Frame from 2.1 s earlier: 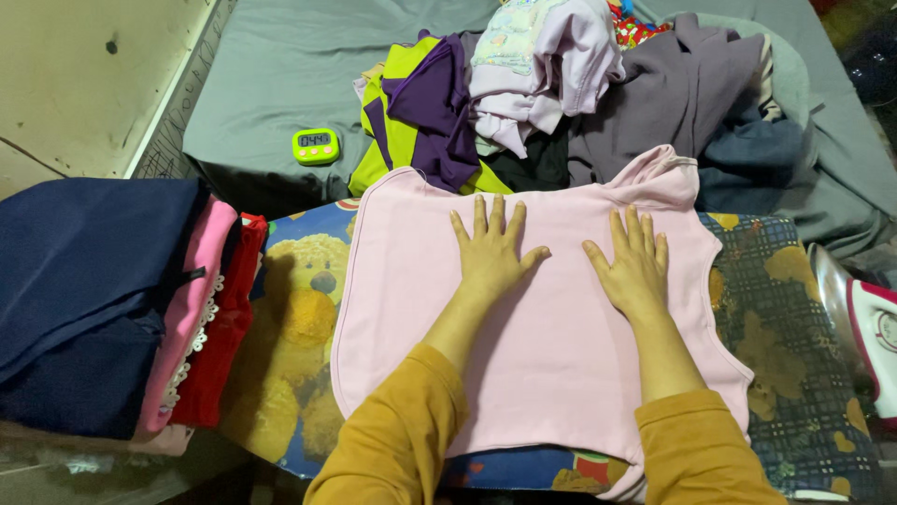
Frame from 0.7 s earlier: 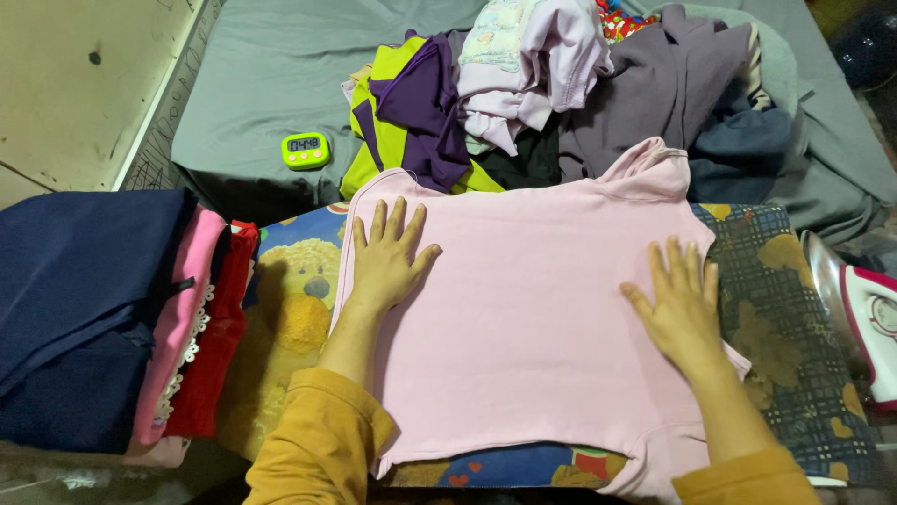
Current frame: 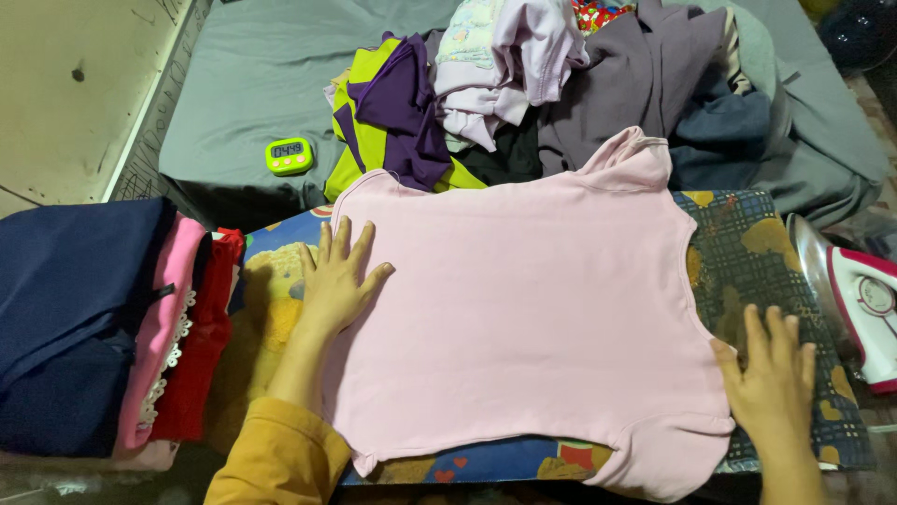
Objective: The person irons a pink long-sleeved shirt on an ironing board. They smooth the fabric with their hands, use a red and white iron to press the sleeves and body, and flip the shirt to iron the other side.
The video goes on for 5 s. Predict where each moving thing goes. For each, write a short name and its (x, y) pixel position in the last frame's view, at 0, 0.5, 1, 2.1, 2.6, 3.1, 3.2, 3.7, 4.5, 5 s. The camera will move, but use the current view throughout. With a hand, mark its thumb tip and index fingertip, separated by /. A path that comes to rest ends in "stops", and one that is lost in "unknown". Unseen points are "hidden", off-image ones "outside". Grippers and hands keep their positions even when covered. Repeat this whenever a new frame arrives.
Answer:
red and white iron: (852, 306) (852, 306) (850, 282) (424, 265) (396, 375) (399, 297) (400, 264) (419, 284) (495, 293) (532, 227)
left hand: (392, 271)/(371, 226) (382, 269)/(361, 226) (372, 273)/(351, 231) (325, 252)/(331, 233) (316, 248)/(331, 233) (306, 250)/(307, 224) (333, 261)/(320, 229) (331, 263)/(329, 232) (384, 243)/(367, 211) (386, 241)/(368, 207)
right hand: (714, 345)/(753, 307) (877, 255)/outside (807, 295)/(840, 264) (416, 252)/(431, 224) (385, 400)/(377, 357) (381, 289)/(395, 262) (380, 253)/(399, 231) (411, 280)/(414, 250) (495, 289)/(499, 256) (521, 213)/(531, 183)

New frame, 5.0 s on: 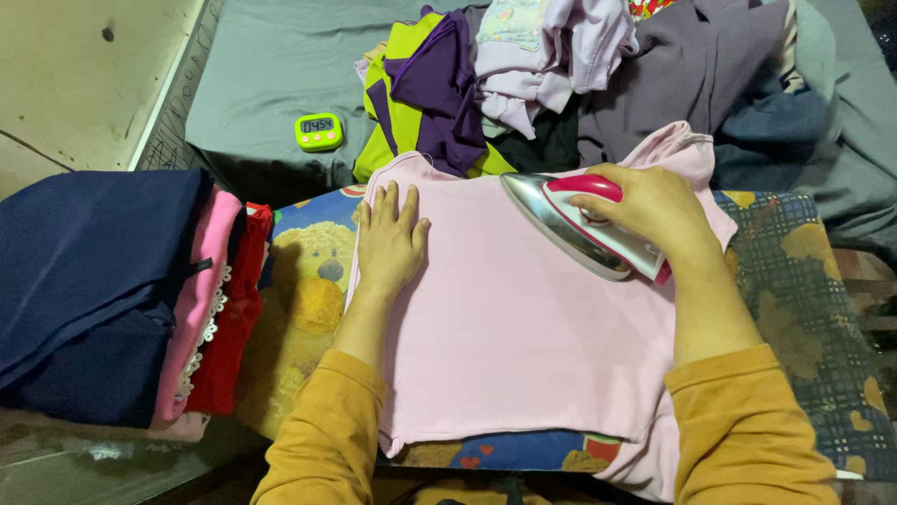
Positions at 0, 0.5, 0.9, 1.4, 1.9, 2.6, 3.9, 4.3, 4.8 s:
red and white iron: (586, 222) (599, 376) (620, 327) (657, 230) (665, 354) (669, 310) (713, 372) (593, 363) (468, 378)
left hand: (426, 223)/(411, 187) (426, 223)/(411, 188) (426, 224)/(411, 188) (426, 224)/(410, 188) (424, 225)/(409, 188) (424, 226)/(409, 190) (391, 242)/(373, 203) stops
right hand: (575, 207)/(587, 176) (598, 397)/(590, 342) (635, 334)/(627, 290) (651, 212)/(672, 182) (670, 351)/(676, 311) (674, 302)/(690, 266) (719, 377)/(724, 334) (595, 382)/(587, 332) (453, 407)/(438, 367)

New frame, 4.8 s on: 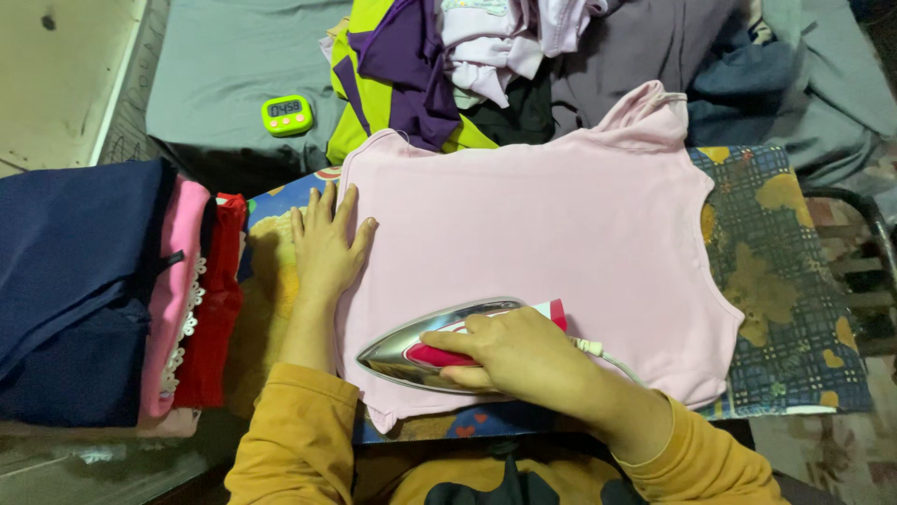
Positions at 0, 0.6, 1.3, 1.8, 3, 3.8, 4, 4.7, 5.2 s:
red and white iron: (460, 348) (647, 319) (566, 351) (446, 372) (663, 306) (642, 194) (631, 244) (623, 311) (639, 196)
right hand: (447, 377)/(430, 340) (658, 327)/(645, 280) (570, 368)/(550, 322) (434, 407)/(417, 366) (666, 305)/(666, 265) (634, 174)/(644, 141) (627, 233)/(628, 200) (632, 317)/(621, 267) (634, 172)/(653, 140)

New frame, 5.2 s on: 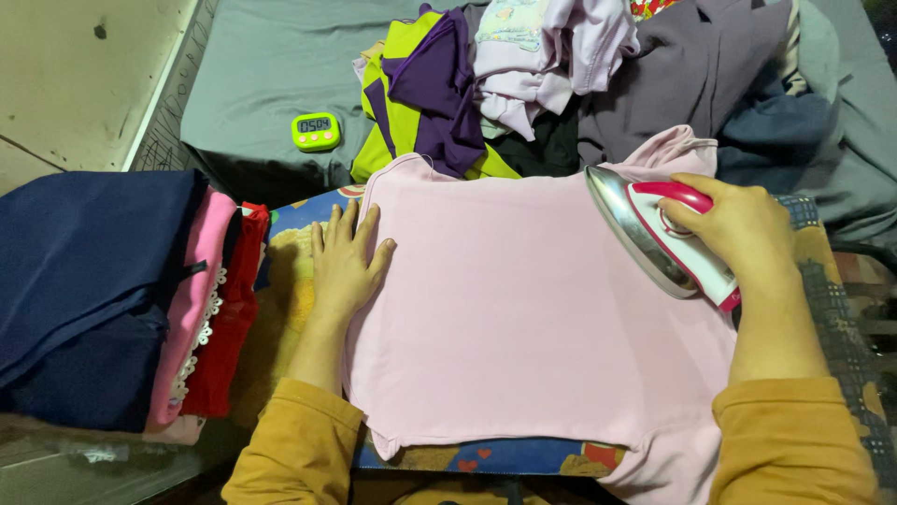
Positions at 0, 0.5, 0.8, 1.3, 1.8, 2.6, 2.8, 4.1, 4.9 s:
red and white iron: (664, 233) (600, 283) (536, 354) (508, 261) (496, 266) (459, 311) (450, 264) (484, 261) (520, 333)
left hand: (392, 245)/(374, 206) (389, 244)/(370, 206) (387, 243)/(366, 206) (388, 250)/(368, 213) (387, 250)/(368, 211) (374, 247)/(365, 213) (369, 247)/(364, 212) (364, 241)/(350, 205) (402, 233)/(393, 198)
right hand: (661, 210)/(682, 178) (598, 273)/(597, 241) (529, 371)/(520, 328) (504, 250)/(515, 218) (488, 258)/(490, 232) (442, 311)/(452, 276) (435, 254)/(453, 226) (474, 249)/(484, 220) (511, 338)/(508, 302)

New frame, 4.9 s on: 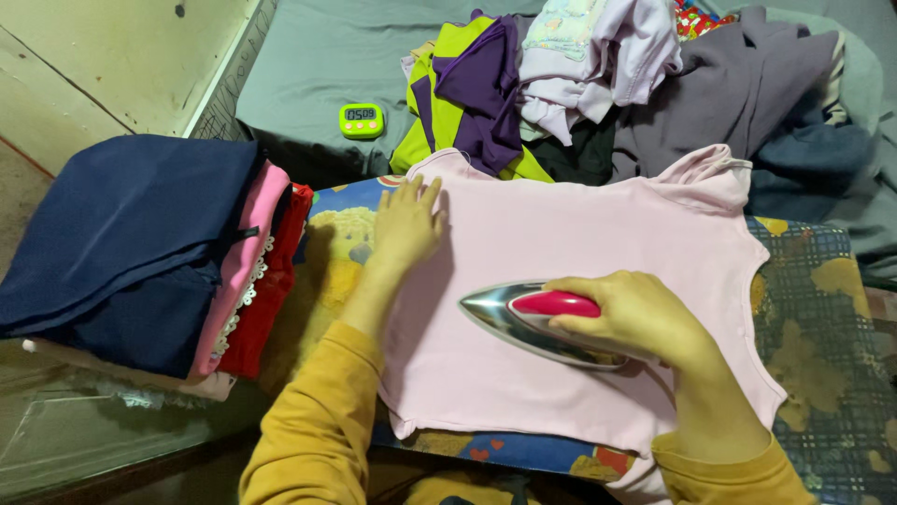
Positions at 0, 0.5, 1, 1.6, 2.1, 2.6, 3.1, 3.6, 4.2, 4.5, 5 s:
red and white iron: (555, 320) (625, 262) (645, 263) (600, 355) (694, 257) (667, 289) (679, 326) (760, 268) (656, 263) (639, 221) (607, 289)
left hand: (440, 215)/(435, 180) (469, 221)/(451, 182) (470, 220)/(451, 180) (470, 218)/(452, 177) stops
right hand: (547, 323)/(545, 289) (622, 247)/(637, 220) (643, 251)/(647, 223) (599, 365)/(598, 322) (692, 236)/(719, 209) (667, 282)/(670, 252) (680, 315)/(696, 285) (768, 235)/(809, 224) (653, 247)/(660, 219) (635, 203)/(645, 178) (603, 290)/(598, 257)

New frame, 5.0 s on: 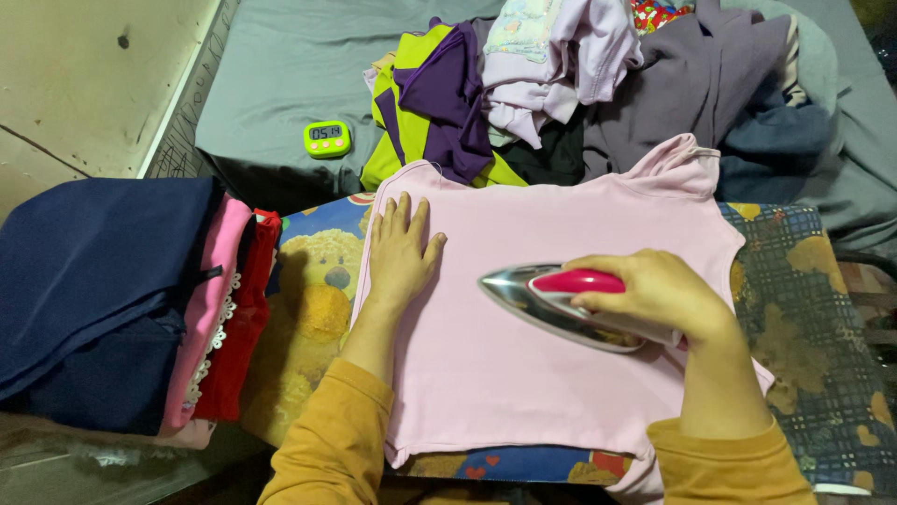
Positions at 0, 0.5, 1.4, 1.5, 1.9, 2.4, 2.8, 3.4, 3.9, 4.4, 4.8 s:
red and white iron: (577, 303) (534, 337) (479, 271) (466, 289) (455, 259) (466, 298) (513, 301) (590, 235) (577, 300) (611, 314) (667, 244)
left hand: (443, 238)/(423, 199) (436, 236)/(420, 200) (382, 226)/(381, 201) (380, 220)/(380, 200) (386, 219)/(385, 200) (390, 230)/(385, 201) (437, 242)/(427, 202) stops
right hand: (573, 304)/(566, 271) (531, 341)/(528, 296) (466, 265)/(470, 240) (450, 288)/(453, 258) (427, 247)/(446, 224) (448, 298)/(454, 269) (502, 303)/(510, 272) (585, 218)/(588, 191) (572, 305)/(569, 267) (610, 309)/(621, 272) (661, 222)/(688, 199)

